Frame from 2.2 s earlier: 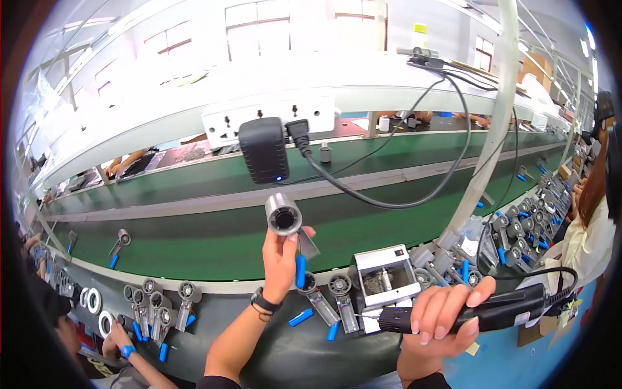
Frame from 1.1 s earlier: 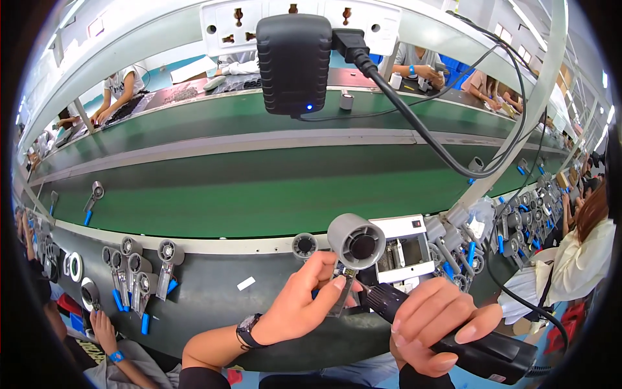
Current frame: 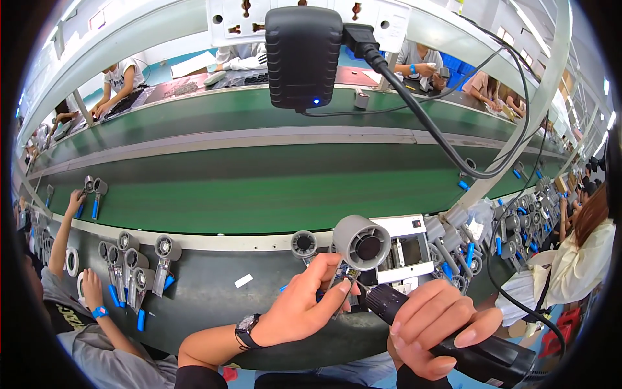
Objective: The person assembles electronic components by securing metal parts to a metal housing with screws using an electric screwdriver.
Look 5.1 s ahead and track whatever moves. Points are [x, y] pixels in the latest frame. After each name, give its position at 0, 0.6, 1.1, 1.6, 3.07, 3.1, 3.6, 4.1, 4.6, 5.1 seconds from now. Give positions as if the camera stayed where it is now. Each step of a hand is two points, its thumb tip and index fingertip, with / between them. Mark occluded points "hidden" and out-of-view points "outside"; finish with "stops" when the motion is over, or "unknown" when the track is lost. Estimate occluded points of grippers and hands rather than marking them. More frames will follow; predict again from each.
black electric screwdriver: [449, 334] [440, 338] [427, 338] [427, 338] [479, 258] [479, 258] [462, 247] [497, 274] [465, 308] [452, 279]
grey fan housing with blue battery: [355, 258] [349, 259] [329, 260] [333, 261] [277, 187] [279, 187] [281, 199] stops
left hand: [346, 286]/[348, 265] [347, 287]/[350, 267] [348, 288]/[342, 265] [349, 290]/[342, 264] [276, 193]/[269, 188] [281, 193]/[274, 188] [351, 275]/[351, 268] [335, 263]/[319, 264] [326, 253]/[322, 251] [325, 255]/[327, 248]
right hand: [441, 369]/[470, 329] [428, 373]/[463, 337] [420, 373]/[452, 341] [415, 372]/[444, 339] [511, 242]/[506, 228] [510, 241]/[505, 227] [488, 225]/[479, 223] [539, 282]/[519, 235] [473, 329]/[468, 286] [442, 308]/[422, 264]

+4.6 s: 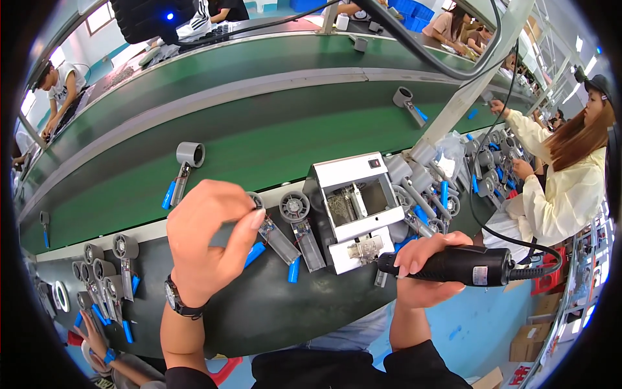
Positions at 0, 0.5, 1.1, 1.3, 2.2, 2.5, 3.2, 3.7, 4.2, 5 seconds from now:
black electric screwdriver: [449, 265] [427, 231] [410, 209] [432, 213] [477, 235] [466, 220] [512, 232] [540, 200] [536, 189] [526, 194]
grey fan housing with blue battery: [406, 103] [406, 103] [406, 103] [406, 103] [406, 103] [406, 103] [406, 103] [406, 103] [406, 103] [325, 47]
left hand: [260, 217]/[251, 216] [260, 220]/[258, 211] [274, 225]/[265, 222] [286, 233]/[278, 225] [321, 264]/[324, 258] [313, 253]/[315, 249] [327, 282]/[319, 271] [330, 131]/[328, 129] [347, 120]/[344, 128] [274, 96]/[271, 89]
right hand: [463, 290]/[449, 236] [420, 270]/[387, 213] [411, 233]/[384, 193] [439, 240]/[399, 190] [531, 279]/[483, 174] [508, 258]/[452, 157] [542, 266]/[521, 244] [555, 224]/[536, 183] [551, 209]/[530, 175] [546, 211]/[521, 171]

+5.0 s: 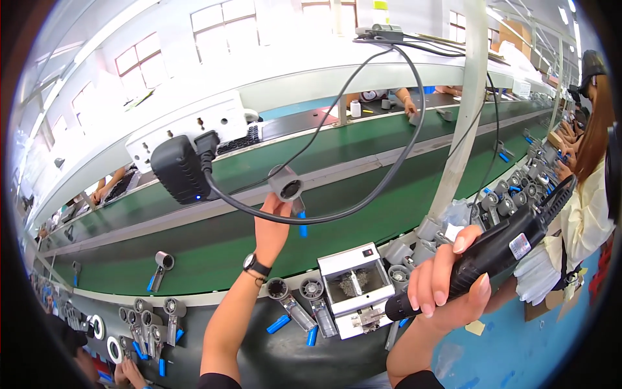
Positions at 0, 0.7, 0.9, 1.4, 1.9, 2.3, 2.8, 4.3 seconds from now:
black electric screwdriver: [466, 266] [402, 333] [371, 353] [373, 350] [369, 345] [368, 344] [359, 348] [404, 321]
grey fan housing with blue battery: [289, 191] [281, 272] [298, 280] [301, 283] [297, 285] [294, 286] [289, 285] [282, 285]
left hand: [289, 204]/[286, 198] [294, 293]/[299, 276] [305, 304]/[307, 286] [311, 309]/[314, 289] unknown
right hand: [492, 276]/[462, 245] [440, 358]/[440, 308] outside/[408, 351] outside/[407, 347] [384, 388]/[404, 336] [381, 388]/[401, 335] [356, 388]/[387, 341] [436, 340]/[437, 301]

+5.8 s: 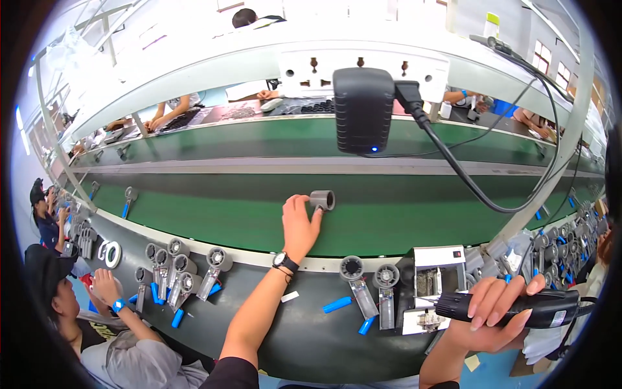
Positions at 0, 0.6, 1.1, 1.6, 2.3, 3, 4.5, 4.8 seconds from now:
black electric screwdriver: [507, 308] [502, 297] [504, 295] [504, 297] [505, 296] [507, 295] [500, 293] [499, 295]
grey fan housing with blue battery: [320, 206] [220, 210] stops
left hand: [319, 212]/[311, 201] [408, 310]/[410, 299] [407, 306]/[405, 299] unknown
right hand: [530, 310]/[531, 289] [524, 287]/[519, 272] [526, 286]/[521, 273] [525, 287]/[518, 282] [527, 285]/[522, 274] [528, 283]/[521, 280] [523, 279]/[516, 270] [522, 280]/[514, 277]

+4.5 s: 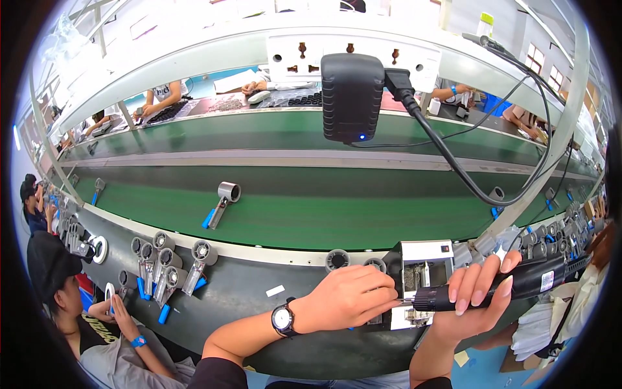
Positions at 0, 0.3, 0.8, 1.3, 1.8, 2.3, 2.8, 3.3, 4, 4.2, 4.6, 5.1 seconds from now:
black electric screwdriver: [491, 290] [491, 291] [515, 290] [487, 320] [484, 325] [475, 314] [469, 291] [466, 285] [505, 304] [502, 305] [485, 304] [479, 291]
left hand: [393, 303]/[391, 295] [392, 300]/[389, 294] [387, 297]/[378, 294] [382, 291]/[373, 287] [377, 296]/[362, 293] [374, 289]/[381, 280] [374, 292]/[380, 284] [377, 294]/[378, 290] [392, 320]/[394, 309] [390, 310]/[388, 304] stops
right hand: [515, 275]/[507, 267] [514, 277]/[505, 274] [538, 279]/[532, 260] [486, 316]/[493, 300] [480, 325]/[489, 308] [449, 324]/[461, 302] [454, 307]/[451, 275] [459, 299]/[449, 273] [535, 326]/[519, 263] [529, 329]/[516, 269] [510, 322]/[502, 270] [516, 293]/[509, 250]

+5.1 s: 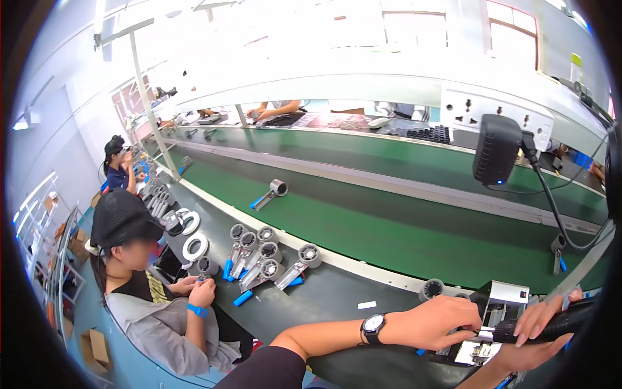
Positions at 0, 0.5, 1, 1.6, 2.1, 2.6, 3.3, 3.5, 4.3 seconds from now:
black electric screwdriver: [544, 325] [540, 325] [539, 330] [542, 333] [563, 326] [574, 305] [570, 295] [573, 295] hidden
left hand: [472, 335]/[470, 329] [471, 337]/[468, 333] [469, 349]/[467, 345] [471, 357]/[468, 341] [456, 268]/[446, 278] [417, 241]/[410, 260] [412, 240]/[406, 258] [412, 240]/[405, 258] [504, 257]/[499, 258]

